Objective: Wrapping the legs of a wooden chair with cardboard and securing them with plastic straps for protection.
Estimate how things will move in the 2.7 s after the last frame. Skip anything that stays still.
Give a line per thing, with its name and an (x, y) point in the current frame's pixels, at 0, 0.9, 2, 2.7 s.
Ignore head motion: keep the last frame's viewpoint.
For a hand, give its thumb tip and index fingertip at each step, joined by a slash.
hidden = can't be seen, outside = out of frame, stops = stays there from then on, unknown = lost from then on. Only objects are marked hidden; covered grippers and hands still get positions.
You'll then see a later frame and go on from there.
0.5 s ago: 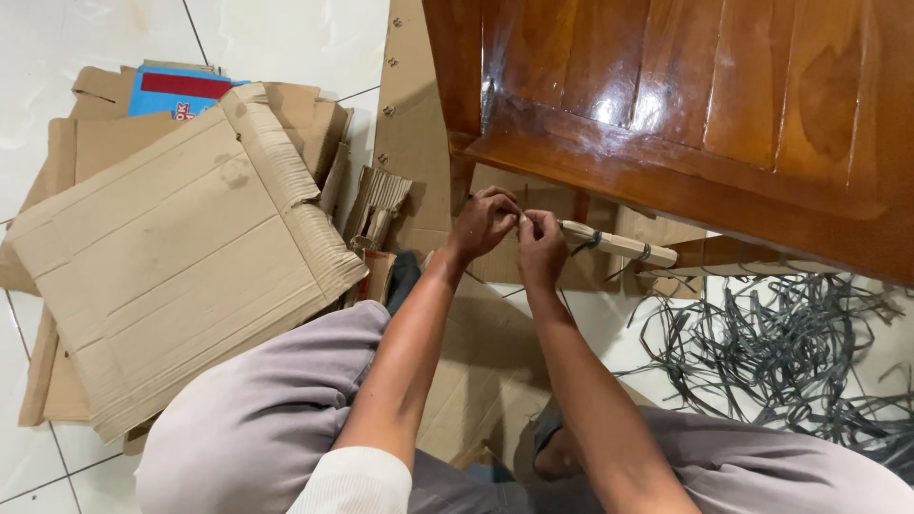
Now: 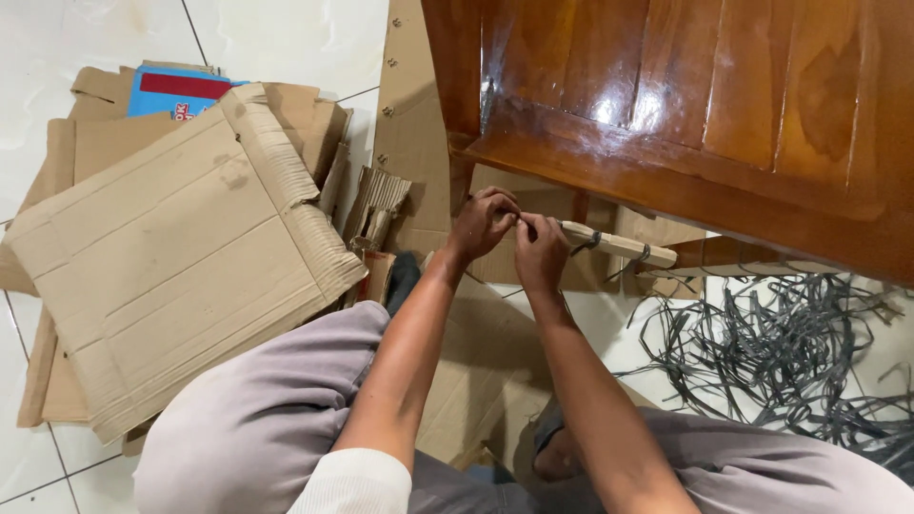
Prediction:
right hand: (521, 219)/(524, 215) (519, 221)/(522, 218) (517, 222)/(520, 219) (518, 236)/(522, 236)

